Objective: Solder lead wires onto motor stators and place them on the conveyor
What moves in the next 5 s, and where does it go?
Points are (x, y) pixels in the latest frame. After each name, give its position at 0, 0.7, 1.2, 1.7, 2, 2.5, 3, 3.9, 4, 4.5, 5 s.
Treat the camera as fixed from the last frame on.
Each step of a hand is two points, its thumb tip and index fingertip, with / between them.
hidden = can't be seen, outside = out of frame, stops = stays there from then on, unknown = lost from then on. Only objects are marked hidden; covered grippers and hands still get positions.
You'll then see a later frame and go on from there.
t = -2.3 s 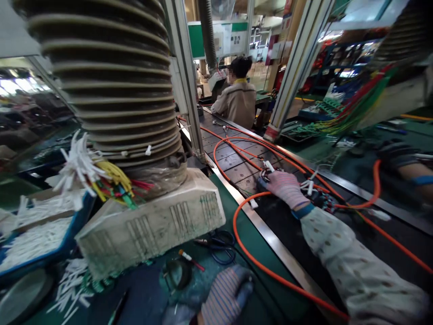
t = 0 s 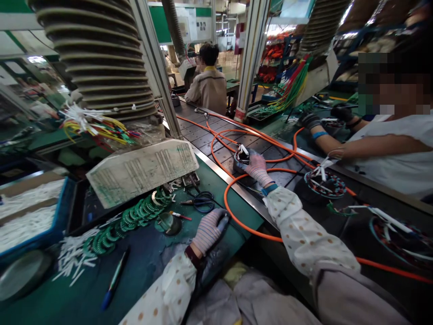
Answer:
round motor stator with white-sleeved leads: (243, 162) (248, 168) (228, 201) (194, 261) (188, 275) stops
long orange cable: (220, 138) (223, 141) (212, 157) (196, 181) (191, 191) (200, 178) (212, 202) (201, 211) (196, 214) (199, 219) (204, 221)
left hand: (227, 216)/(229, 215) (228, 219)/(229, 217) (221, 229)/(222, 225) (155, 284)/(158, 281) (129, 290)/(133, 284) (170, 247)/(174, 245) (182, 241)/(178, 251) (137, 232)/(144, 235) (165, 237)/(167, 236) (149, 230)/(150, 226) (157, 226)/(157, 224)
right hand: (237, 163)/(245, 152) (239, 174)/(246, 171) unknown

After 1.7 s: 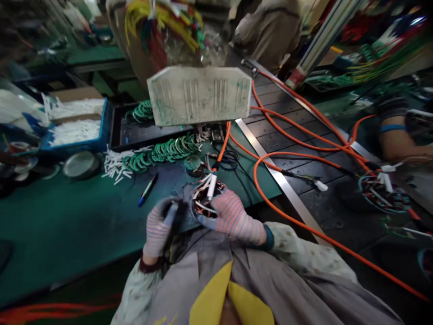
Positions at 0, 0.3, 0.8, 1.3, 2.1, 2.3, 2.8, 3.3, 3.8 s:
long orange cable: (228, 134) (224, 140) (231, 133) (239, 157) (234, 158) (232, 157) (234, 162) (238, 165) (240, 165)
left hand: (176, 202)/(178, 202) (160, 198)/(162, 195) (196, 179)/(196, 181) (208, 178)/(200, 186) (173, 157)/(176, 163) (197, 168)/(194, 170) (183, 159)/(182, 157) (190, 157)/(188, 158) (193, 154)/(186, 161)
right hand: (192, 217)/(202, 211) (206, 220)/(209, 212) (222, 163)/(218, 159) (236, 193)/(228, 184) (191, 176)/(194, 177) (188, 174)/(191, 176) (188, 167)/(195, 175) (190, 170)/(193, 174) (191, 167)/(193, 172)

